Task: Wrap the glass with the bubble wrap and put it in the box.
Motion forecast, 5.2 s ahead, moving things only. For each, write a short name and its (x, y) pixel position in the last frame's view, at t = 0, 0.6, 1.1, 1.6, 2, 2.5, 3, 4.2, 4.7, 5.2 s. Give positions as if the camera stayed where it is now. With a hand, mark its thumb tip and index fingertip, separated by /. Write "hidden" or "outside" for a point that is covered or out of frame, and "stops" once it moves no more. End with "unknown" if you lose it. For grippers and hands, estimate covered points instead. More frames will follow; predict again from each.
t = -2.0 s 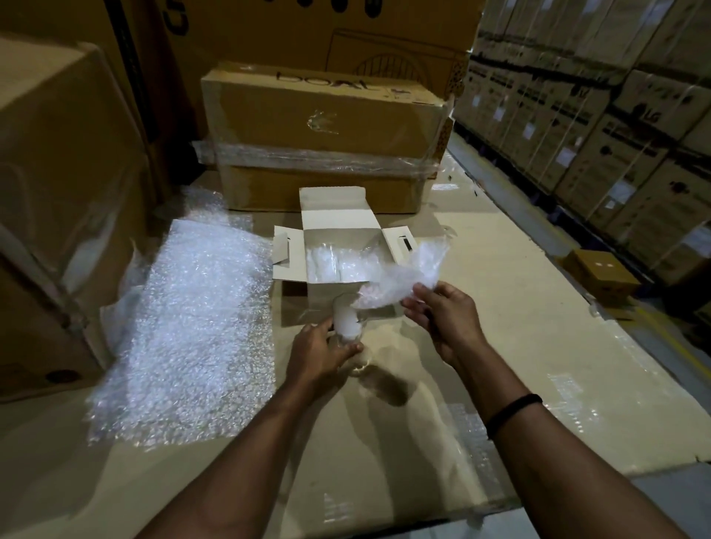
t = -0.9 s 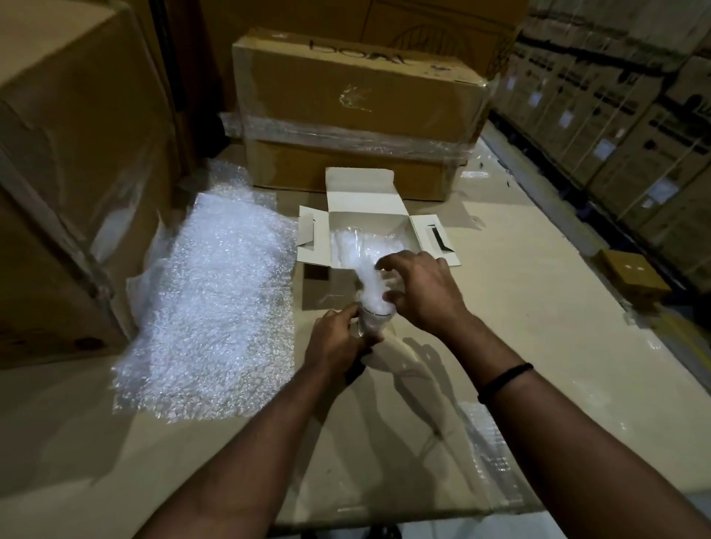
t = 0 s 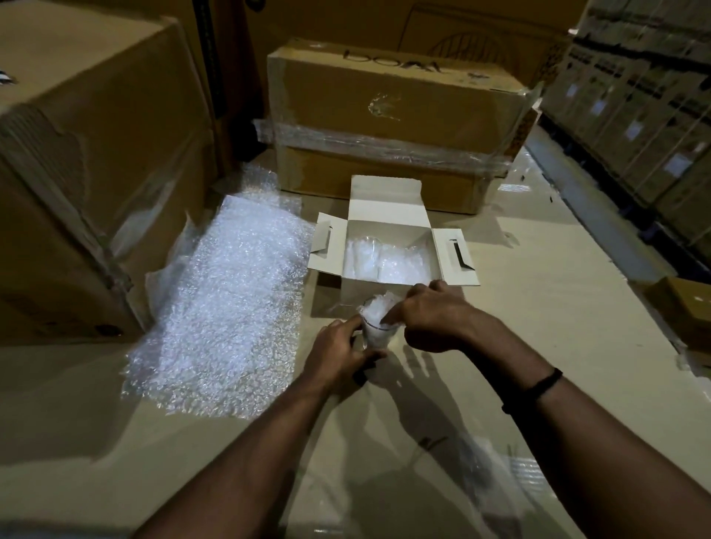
clear drinking glass: (378, 331) (378, 330) (378, 325) (381, 322) (425, 252) (408, 273) (407, 274) hidden (410, 266) (410, 266)
small crumpled piece of bubble wrap: (379, 315) (378, 317) (378, 318) (381, 315) (424, 251) (408, 273) (406, 273) hidden (409, 263) (409, 263)
left hand: (391, 350)/(376, 324) (393, 351)/(377, 318) (391, 353)/(376, 318) (388, 349)/(377, 319) (360, 315)/(343, 272) (361, 322)/(351, 274) (358, 322)/(353, 273) (355, 319)/(352, 271) (328, 320)/(331, 274) (255, 320)/(257, 319)
right hand: (412, 322)/(377, 315) (406, 322)/(367, 317) (407, 327)/(376, 312) (372, 336)/(390, 296) (422, 280)/(431, 229) (432, 274)/(394, 259) (397, 267)/(412, 257) (363, 276)/(370, 236) (381, 288)/(384, 273) (345, 340)/(359, 319)

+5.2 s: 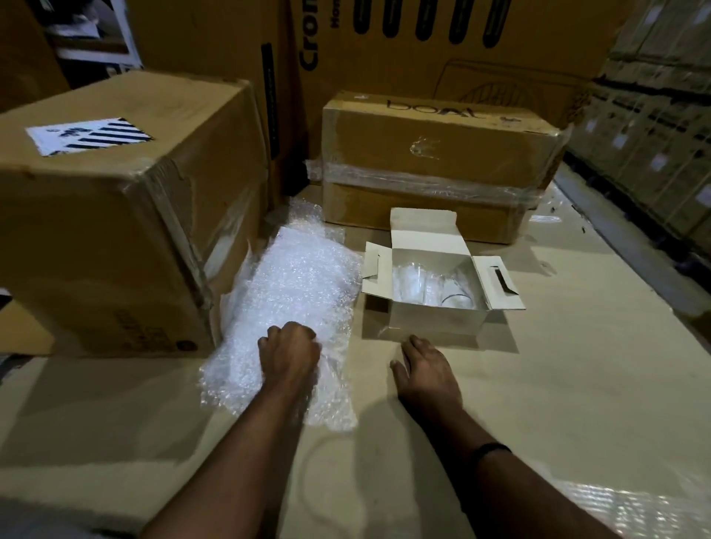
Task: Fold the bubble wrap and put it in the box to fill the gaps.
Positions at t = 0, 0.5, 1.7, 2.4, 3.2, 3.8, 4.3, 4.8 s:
bubble wrap sheet: (298, 317) (297, 324) (420, 376) (457, 390) (497, 386) (525, 404) (518, 390) (567, 390)
left hand: (313, 340)/(312, 339) (312, 321)/(309, 316) (311, 315)/(348, 330) (372, 404)/(341, 337) (498, 447)/(464, 372) (506, 419)/(482, 380) (459, 398)/(463, 399) (465, 382)/(452, 329)
right hand: (396, 361)/(407, 341) (317, 356)/(337, 340) (489, 353)/(494, 359) (495, 402)/(506, 368) (478, 363)/(487, 340) (555, 381)/(567, 350) (505, 400)/(515, 387) (590, 412)/(582, 416)

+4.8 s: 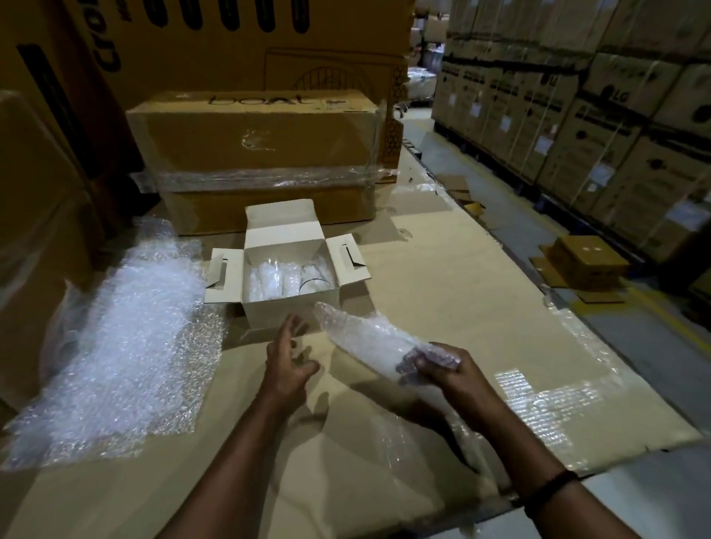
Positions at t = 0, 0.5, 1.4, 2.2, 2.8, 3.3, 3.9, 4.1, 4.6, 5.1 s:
bubble wrap sheet: (380, 345) (409, 362) (409, 375) (305, 335) (280, 239) (284, 255) (279, 255) (280, 254) (279, 259) (288, 259)
left hand: (319, 363)/(300, 316) (353, 349)/(350, 337) (390, 393)/(391, 339) (264, 342)/(272, 323) (231, 259)/(241, 252) (255, 270)/(253, 269) (254, 281)/(251, 270) (251, 262)/(257, 252) (263, 258)/(271, 251) (262, 267)/(271, 256)
right hand: (411, 357)/(407, 362) (459, 354)/(477, 327) (433, 413)/(432, 350) (353, 332)/(352, 330) (328, 242)/(322, 234) (314, 251)/(313, 246) (313, 257)/(304, 255) (311, 252)/(293, 247) (303, 259)/(278, 254) (324, 264)/(321, 261)

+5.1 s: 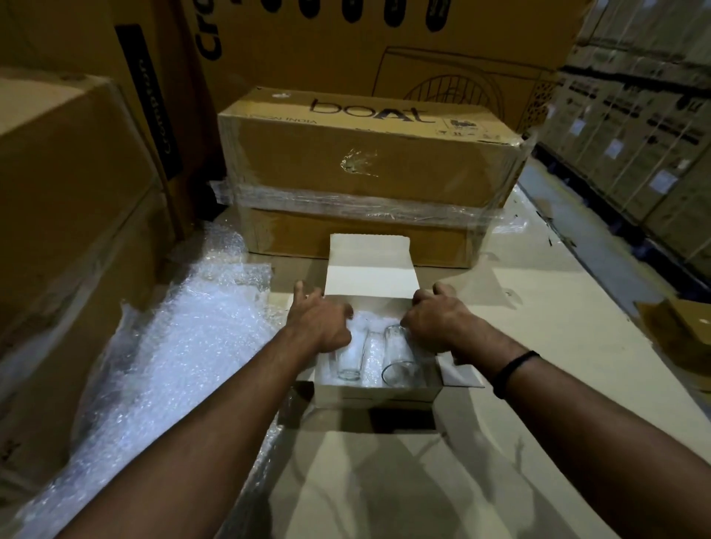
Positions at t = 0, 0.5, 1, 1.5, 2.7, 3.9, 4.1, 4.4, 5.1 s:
bubble wrap sheet: (375, 322) (369, 322) (364, 323) (373, 322) (381, 351) stops
bubble wrap sheet: (183, 372) (183, 372) (183, 372) (183, 372) (183, 372) (209, 414) (243, 445) (358, 529) (377, 499)
left hand: (342, 329)/(353, 311) (336, 313)/(345, 310) (342, 321)/(359, 319) (335, 323)/(346, 313) (332, 382)/(313, 341) (202, 501)/(205, 500) (210, 513)/(215, 513) outside/(314, 516) outside/(268, 503)
right hand: (419, 338)/(413, 329) (405, 322)/(393, 318) (370, 312)/(366, 307) (411, 323)/(397, 318) (441, 380)/(441, 347) outside/(273, 485) outside outside outside/(423, 490)

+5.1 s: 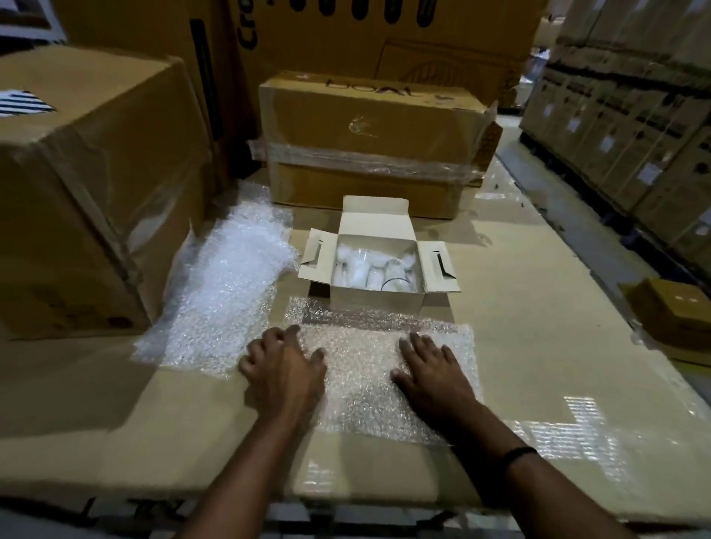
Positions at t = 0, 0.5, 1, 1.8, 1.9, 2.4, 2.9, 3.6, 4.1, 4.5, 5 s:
bubble wrap sheet: (372, 372) (379, 373) (410, 375) (424, 382) (420, 381) (369, 361) (372, 356) (390, 357) (389, 358) (392, 293) (380, 298)
left hand: (321, 349)/(299, 329) (320, 357)/(323, 354) (367, 352)/(372, 350) (411, 392)/(369, 389) (395, 391)/(374, 390) (346, 355)/(328, 306) (313, 350)/(328, 333) (370, 371)/(368, 345) (350, 353)/(347, 341) (338, 291)/(350, 271) (350, 283)/(349, 292)
right hand: (394, 370)/(402, 336) (387, 321)/(390, 326) (408, 328)/(417, 315) (425, 370)/(429, 340) (426, 357)/(426, 327) (406, 321)/(403, 311) (420, 372)/(420, 358) (409, 364)/(407, 335) (421, 365)/(415, 348) (424, 295)/(419, 279) (411, 288)/(399, 285)

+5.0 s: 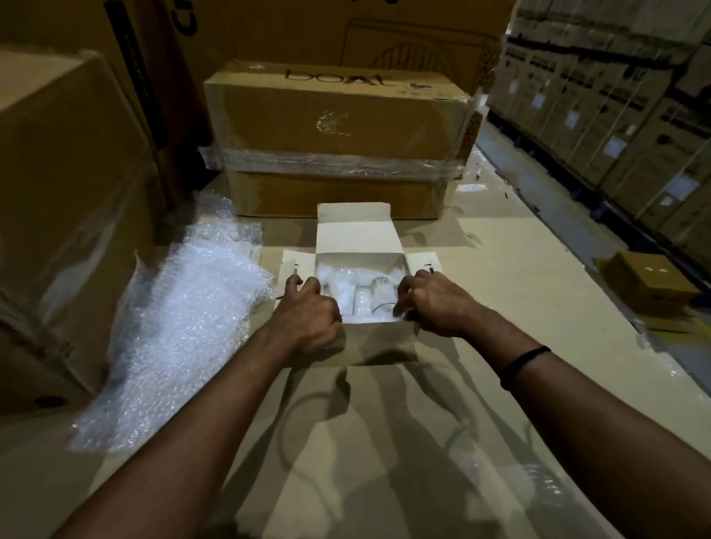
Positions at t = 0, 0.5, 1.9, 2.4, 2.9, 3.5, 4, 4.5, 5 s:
bubble wrap sheet: (191, 328) (191, 328) (191, 328) (191, 328) (197, 326) (193, 336) (216, 360) (361, 410) (397, 417)
left hand: (335, 320)/(334, 325) (359, 335)/(374, 330) (323, 335)/(338, 317) (269, 328)/(283, 300) (202, 341)/(200, 341) (167, 376)/(186, 331) (183, 441)/(211, 403) (354, 443)/(359, 393) (384, 420)/(364, 378)
right hand: (405, 314)/(391, 311) (421, 306)/(399, 311) (431, 313)/(402, 312) (409, 321)/(378, 301) (292, 397)/(302, 359) (292, 395)/(299, 356) (278, 382)/(255, 370) (430, 371)/(413, 374) (438, 401)/(466, 347)

